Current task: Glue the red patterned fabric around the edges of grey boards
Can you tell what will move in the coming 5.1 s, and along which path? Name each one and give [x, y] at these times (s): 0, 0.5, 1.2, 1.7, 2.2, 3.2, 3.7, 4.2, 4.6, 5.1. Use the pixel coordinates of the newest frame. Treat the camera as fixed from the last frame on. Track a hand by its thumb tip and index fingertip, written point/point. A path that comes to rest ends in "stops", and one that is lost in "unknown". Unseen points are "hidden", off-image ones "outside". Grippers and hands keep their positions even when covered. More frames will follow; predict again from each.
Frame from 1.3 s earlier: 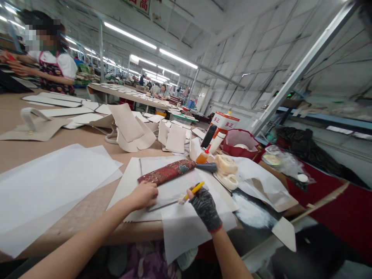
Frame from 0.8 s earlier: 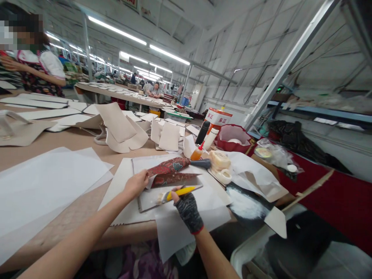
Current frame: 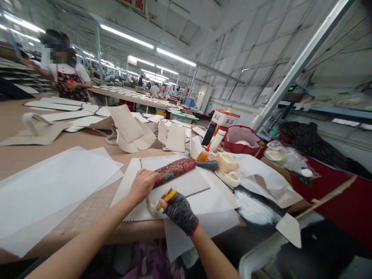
yellow-handled glue brush: [165, 200] [197, 186] [221, 180] [205, 184] [193, 188] [197, 185] [213, 185] [223, 182] [198, 188] [194, 190]
red patterned fabric piece: [181, 187] [181, 187] [181, 187] [176, 170] [171, 170] [167, 171] [167, 171] [167, 171] hidden hidden
red patterned fabric piece: hidden hidden hidden [176, 190] [176, 190] [176, 190] [176, 190] [182, 184] [171, 168] [171, 170]
left hand: [155, 179]/[159, 176] [160, 190]/[161, 193] [157, 195]/[156, 200] [152, 176]/[152, 177] [155, 178]/[152, 170] [158, 190]/[161, 190] [156, 198]/[157, 199] [157, 186]/[156, 191] [149, 176]/[150, 178] [154, 178]/[156, 170]
right hand: [160, 200]/[161, 200] [193, 184]/[194, 186] [218, 176]/[219, 179] [205, 181]/[204, 183] [193, 186]/[193, 186] [193, 183]/[193, 185] [208, 181]/[209, 183] [222, 178]/[221, 181] [199, 186]/[197, 186] [193, 189]/[193, 189]

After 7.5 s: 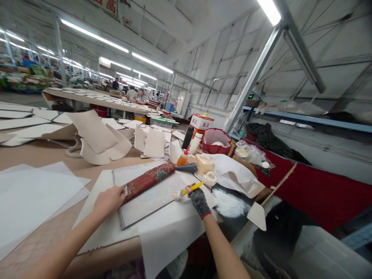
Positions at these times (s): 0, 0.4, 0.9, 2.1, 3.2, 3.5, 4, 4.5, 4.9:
yellow-handled glue brush: [188, 190] [153, 210] [134, 218] [190, 185] [184, 190] [182, 191] [138, 210] [145, 212] [181, 188]
red patterned fabric piece: [152, 200] [152, 200] [152, 200] [158, 197] [148, 181] [144, 182] stops
left hand: [123, 192]/[122, 197] [131, 198]/[136, 194] [131, 202]/[137, 200] [130, 210]/[131, 216] [130, 189]/[129, 182] [133, 204]/[140, 198] [133, 200]/[139, 197] [133, 201]/[139, 195] [130, 216]/[134, 214]
right hand: [186, 186]/[188, 189] [157, 204]/[157, 202] [127, 219]/[128, 218] [190, 181]/[191, 183] unknown

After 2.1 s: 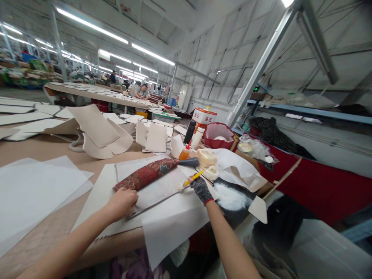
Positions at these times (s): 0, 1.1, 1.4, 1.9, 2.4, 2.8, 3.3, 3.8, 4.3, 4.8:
yellow-handled glue brush: [191, 180] [185, 184] [183, 185] [140, 203] [147, 206] [182, 183] [195, 178] [183, 185] [199, 186] [214, 187]
red patterned fabric piece: [159, 191] [150, 175] [146, 176] [146, 176] [146, 176] [146, 176] [146, 176] [146, 176] hidden hidden
red patterned fabric piece: hidden [152, 193] [152, 193] [152, 193] [152, 193] [152, 193] [161, 189] [160, 188] [154, 176] [148, 177]
left hand: [133, 203]/[133, 208] [132, 182]/[131, 176] [135, 197]/[142, 192] [135, 194]/[141, 190] [135, 194]/[141, 189] [132, 209]/[136, 207] [133, 201]/[134, 206] [135, 195]/[136, 200] [131, 184]/[132, 184] [133, 179]/[127, 176]

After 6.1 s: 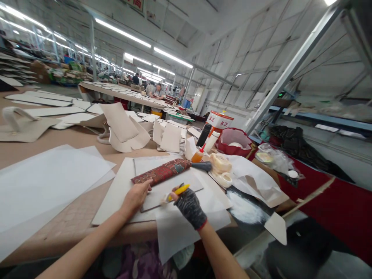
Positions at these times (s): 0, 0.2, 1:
yellow-handled glue brush: [177, 192] [158, 202] [205, 182]
left hand: [148, 188]/[153, 182] [147, 186]/[151, 180] [150, 200]/[151, 200]
right hand: [174, 193]/[174, 191] [153, 202]/[153, 201] [204, 180]/[207, 181]

